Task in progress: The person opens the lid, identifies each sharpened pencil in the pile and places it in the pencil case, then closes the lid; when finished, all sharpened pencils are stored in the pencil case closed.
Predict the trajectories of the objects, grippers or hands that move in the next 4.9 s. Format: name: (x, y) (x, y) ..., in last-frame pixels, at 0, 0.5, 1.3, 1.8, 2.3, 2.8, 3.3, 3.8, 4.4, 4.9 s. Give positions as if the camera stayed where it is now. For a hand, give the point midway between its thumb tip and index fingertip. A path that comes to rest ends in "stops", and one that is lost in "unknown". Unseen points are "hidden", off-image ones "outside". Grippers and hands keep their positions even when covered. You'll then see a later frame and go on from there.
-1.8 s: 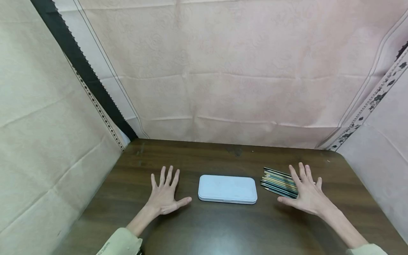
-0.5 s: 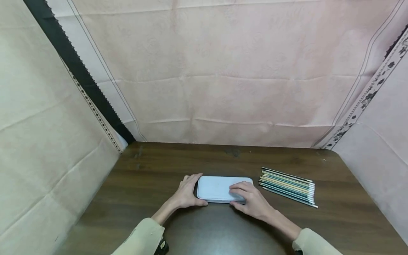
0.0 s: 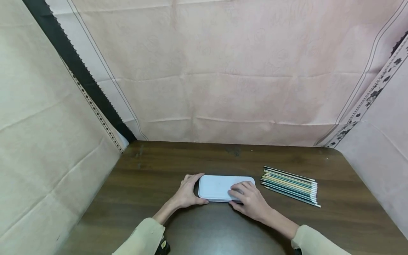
light blue hinged pencil case: (227, 188) (227, 188) (227, 189) (227, 188) (227, 184) (227, 180) stops
right hand: (227, 199) (228, 198) (227, 198) (240, 188) (248, 168) (249, 159) (250, 157) (252, 159) (288, 186) (302, 201)

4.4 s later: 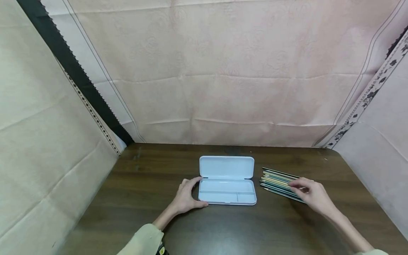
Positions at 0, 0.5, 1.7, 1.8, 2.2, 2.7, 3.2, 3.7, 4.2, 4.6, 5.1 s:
pale blue pencil: hidden (287, 195) (287, 195) (287, 194) (288, 193) (282, 194) (267, 190) (254, 189) (239, 187) (233, 189) (228, 188)
right hand: (288, 187) (302, 202) (304, 204) (304, 204) (302, 202) (296, 200) (279, 194) (267, 192) (253, 189) (246, 191) (242, 190)

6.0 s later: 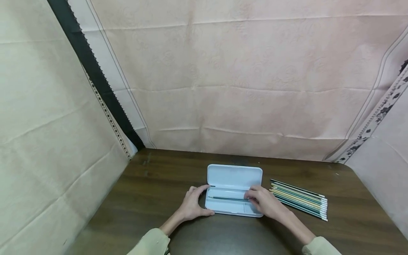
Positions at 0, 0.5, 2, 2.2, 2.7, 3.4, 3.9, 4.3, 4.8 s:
right hand: (245, 201) (245, 201) (306, 208) (307, 209) (307, 210) stops

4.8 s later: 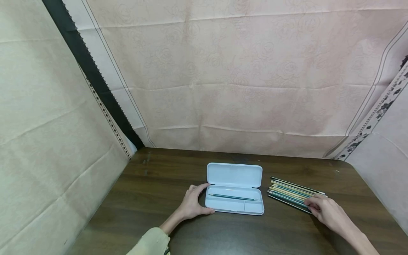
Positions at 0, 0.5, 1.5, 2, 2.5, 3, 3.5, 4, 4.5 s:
teal pencil: (295, 200) (289, 200) (263, 197) (252, 194) (242, 194) (236, 196) (234, 196) stops
right hand: (304, 208) (298, 205) (272, 200) (261, 198) (251, 197) (246, 198) (242, 198) (268, 192) (298, 198)

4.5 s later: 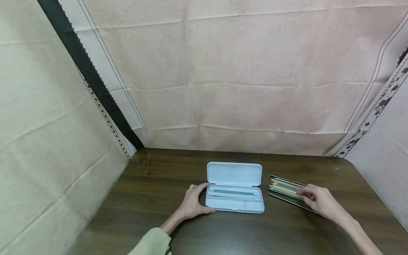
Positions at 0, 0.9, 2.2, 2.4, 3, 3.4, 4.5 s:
teal pencil: (295, 196) (295, 196) (296, 197) (295, 196) (294, 195) (287, 196) (258, 195)
right hand: (298, 196) (312, 202) (309, 202) (310, 202) (306, 201) (300, 201) (270, 199)

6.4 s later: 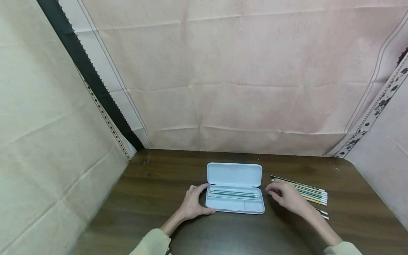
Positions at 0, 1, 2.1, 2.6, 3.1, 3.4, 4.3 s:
pale yellow pencil: (298, 195) (298, 195) (297, 194) (297, 194) (296, 194) (293, 195) (279, 196)
right hand: (266, 193) (311, 197) (312, 200) (312, 200) (310, 199) (308, 200) (288, 199)

